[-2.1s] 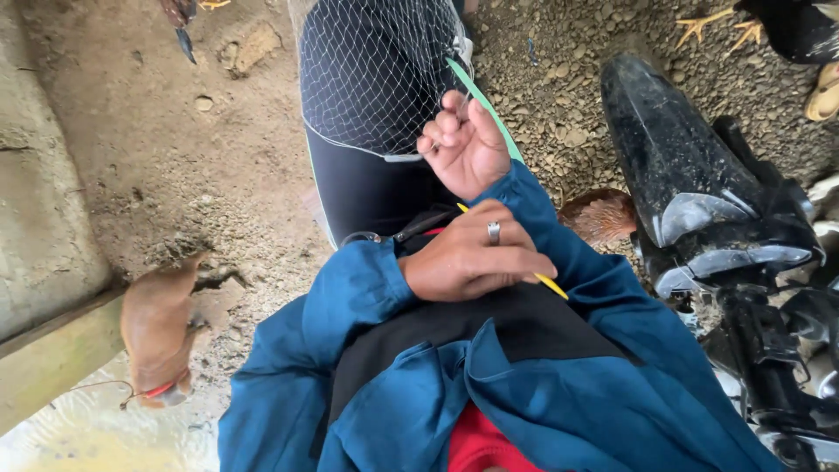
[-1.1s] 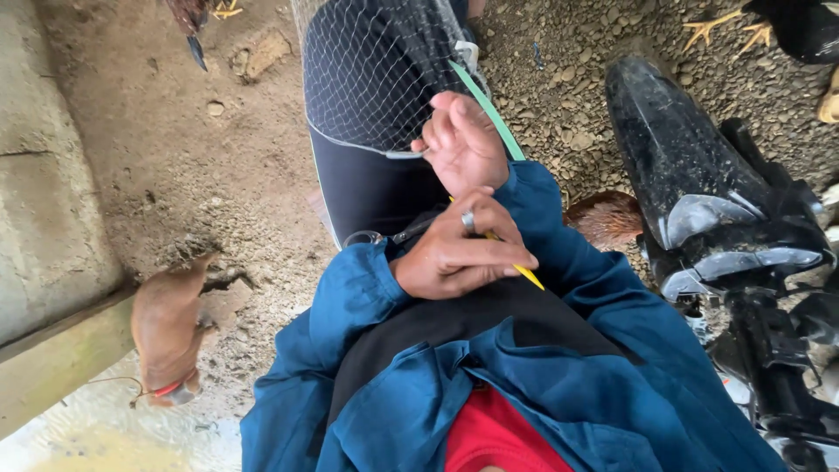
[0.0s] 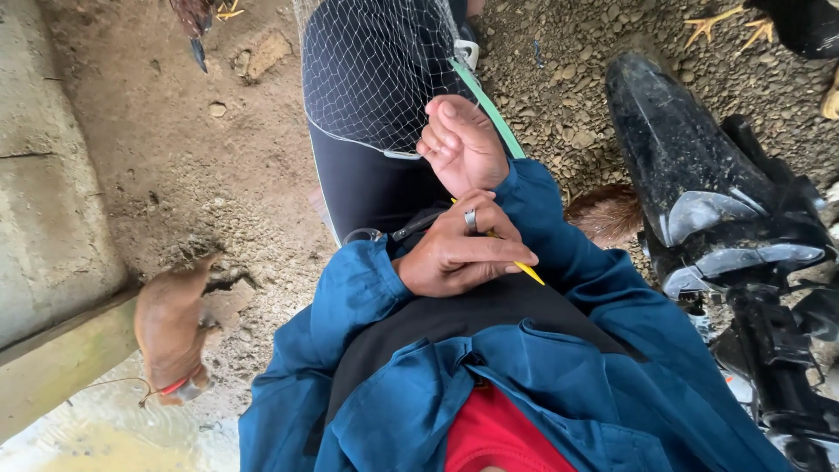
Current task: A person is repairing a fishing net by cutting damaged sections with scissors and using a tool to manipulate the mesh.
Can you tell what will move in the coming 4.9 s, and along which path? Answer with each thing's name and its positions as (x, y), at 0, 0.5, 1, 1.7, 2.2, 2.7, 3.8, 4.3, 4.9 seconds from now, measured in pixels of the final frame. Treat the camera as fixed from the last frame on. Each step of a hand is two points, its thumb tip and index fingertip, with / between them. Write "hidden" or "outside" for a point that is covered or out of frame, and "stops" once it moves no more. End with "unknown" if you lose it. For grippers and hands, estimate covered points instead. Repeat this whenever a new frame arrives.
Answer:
yellow netting needle: (498, 243) (493, 243) (488, 244) (492, 258) (491, 261) (494, 259) (316, 163) (317, 155) (327, 204)
left hand: (520, 264)/(535, 258) (515, 265)/(530, 258) (506, 268)/(522, 260) (514, 281)/(529, 276) (513, 284)/(528, 279) (515, 281)/(530, 275) (263, 181)/(265, 174) (263, 181)/(263, 170) (307, 207)/(337, 192)
right hand: (448, 110)/(429, 103) (448, 110)/(425, 102) (443, 122)/(434, 118) (446, 132)/(434, 129) (446, 128)/(431, 121) (440, 137)/(436, 128) (450, 122)/(442, 120) (454, 120)/(447, 119) (442, 126)/(434, 122)

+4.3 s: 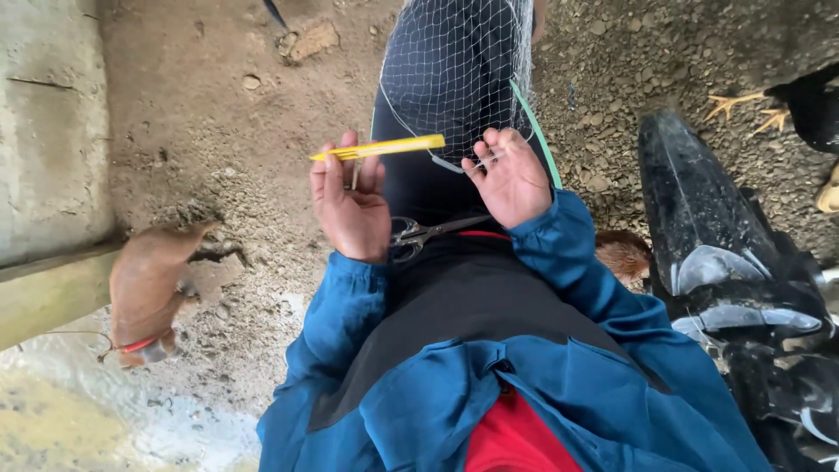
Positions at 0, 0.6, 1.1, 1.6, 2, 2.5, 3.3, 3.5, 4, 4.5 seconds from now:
yellow netting needle: (379, 148) (397, 194) (392, 169) (388, 221) (372, 223) (362, 214) (324, 147) (247, 145) (259, 209) (450, 164)
white mesh fishing net: (456, 81) (458, 78) (458, 89) (455, 101) (454, 105) (459, 106) (464, 97) (461, 94) (461, 87) (468, 80)
left hand: (322, 161)/(325, 150) (381, 192)/(407, 184) (384, 176)/(393, 172) (379, 225)/(399, 204) (367, 233)/(392, 212) (348, 220)/(368, 215) (309, 175)/(323, 177) (301, 176)/(305, 171) (282, 221)/(299, 201) (427, 175)/(456, 162)
right hand: (513, 145)/(507, 143) (500, 148)/(495, 143) (499, 162)/(496, 162) (496, 170)/(499, 170) (493, 167)/(491, 165) (490, 162)/(490, 160) (515, 141)/(515, 141) (512, 145)/(510, 142) (494, 153)/(493, 147) (498, 157)/(497, 152)

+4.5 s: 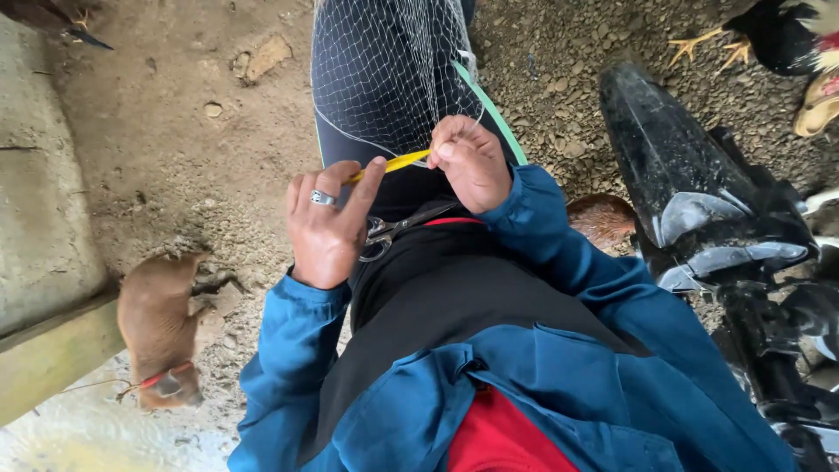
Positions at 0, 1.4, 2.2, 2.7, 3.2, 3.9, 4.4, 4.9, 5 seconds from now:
yellow netting needle: (380, 168) (399, 162) (439, 137) (461, 153) (353, 160) (417, 222) (374, 231) (393, 246) (395, 246)
left hand: (359, 184)/(386, 165) (386, 170)/(401, 155) (423, 154)/(445, 141) (455, 154)/(455, 135) (383, 158)/(397, 161) (462, 235)/(465, 236) (373, 247)/(381, 225) (423, 239)/(452, 226) (427, 240)/(455, 227)
right hand: (441, 147)/(439, 143) (439, 154)/(438, 152) (429, 150)/(436, 153) (413, 166)/(422, 161) (436, 145)/(433, 143) (426, 163)/(422, 161) (428, 158)/(423, 153) (428, 169)/(425, 167) (431, 167)/(428, 166)

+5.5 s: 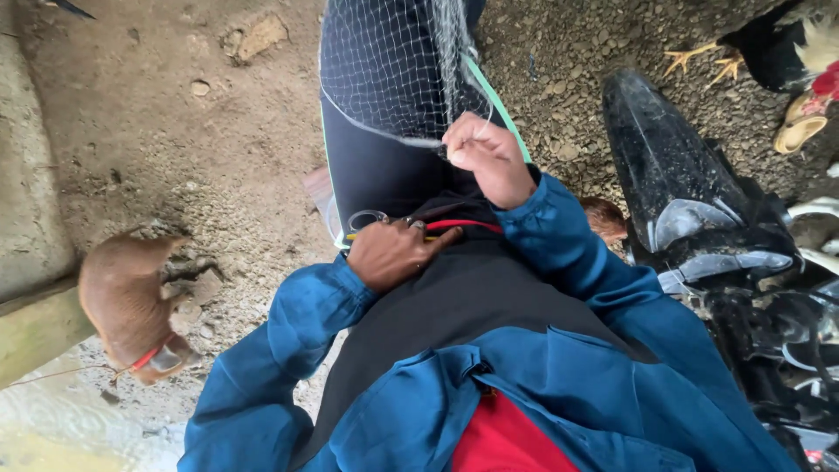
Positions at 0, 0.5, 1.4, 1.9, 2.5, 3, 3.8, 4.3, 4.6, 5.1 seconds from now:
yellow netting needle: (391, 237) (387, 239) (368, 132) (385, 138) (491, 271) (382, 238) (388, 212) (392, 195) (358, 160) (498, 299)
left hand: (426, 240)/(456, 224) (426, 241)/(455, 225) (395, 126)/(416, 128) (417, 139)/(427, 149) (493, 268)/(501, 266) (378, 253)/(386, 222) (402, 264)/(431, 239) (378, 214)/(396, 196) (361, 166)/(367, 147) (496, 308)/(525, 300)
right hand: (450, 158)/(447, 156) (448, 155)/(447, 152) (463, 132)/(453, 150) (457, 146)/(448, 163) (449, 153)/(434, 158) (446, 160)/(437, 151) (426, 155)/(430, 156) (476, 120)/(467, 113) (500, 116)/(489, 108) (500, 116)/(493, 107)

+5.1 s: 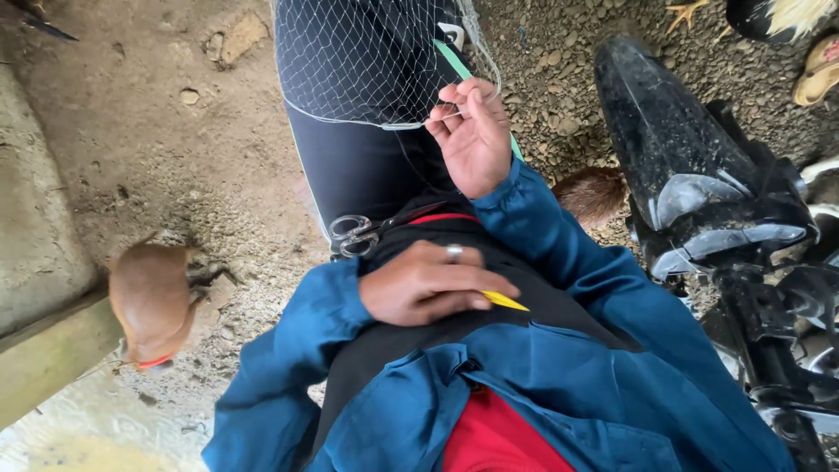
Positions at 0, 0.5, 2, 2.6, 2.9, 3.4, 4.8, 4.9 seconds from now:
yellow netting needle: (482, 294) (641, 350) (720, 346) (716, 330) (708, 326) (676, 306) (374, 211) (406, 211)
left hand: (482, 303)/(510, 293) (624, 360)/(669, 357) (700, 348)/(752, 366) (703, 331)/(748, 352) (699, 328)/(743, 351) (663, 305)/(711, 319) (387, 230)/(398, 208) (381, 243)/(389, 224)
right hand: (476, 97)/(468, 89) (476, 98)/(473, 91) (479, 109)/(480, 115) (482, 107)/(483, 114) (483, 106)/(482, 111) (481, 103)/(481, 105) (486, 95)/(485, 95) (486, 95)/(484, 95)

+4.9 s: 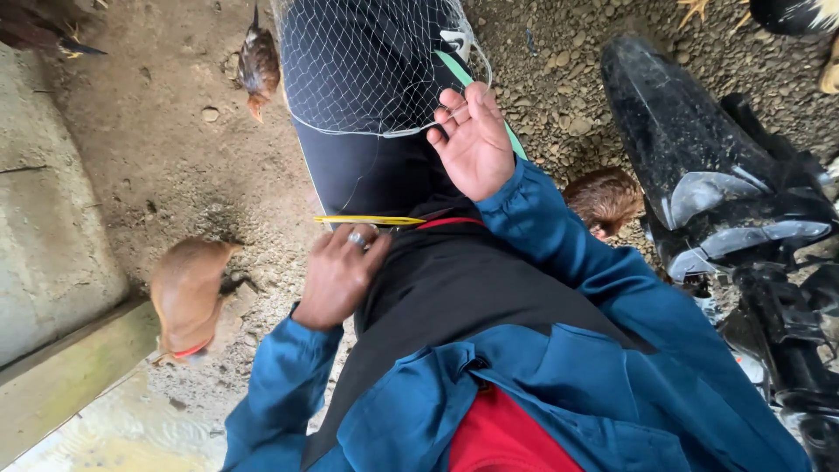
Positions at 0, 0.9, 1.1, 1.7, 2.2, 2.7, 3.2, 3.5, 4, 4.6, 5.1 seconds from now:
metal scissors: hidden (374, 240) (381, 245) (394, 216) (398, 166) (395, 165) (401, 157) (401, 156) (395, 169) stops
left hand: (380, 251)/(387, 232) (360, 253)/(362, 227) (362, 263)/(356, 243) (357, 265)/(379, 244) (386, 212)/(377, 209) (384, 210)/(375, 208) (390, 202)/(383, 202) (387, 202)/(384, 204) (385, 212)/(374, 206) (380, 204)/(366, 180) (379, 201)/(365, 192)

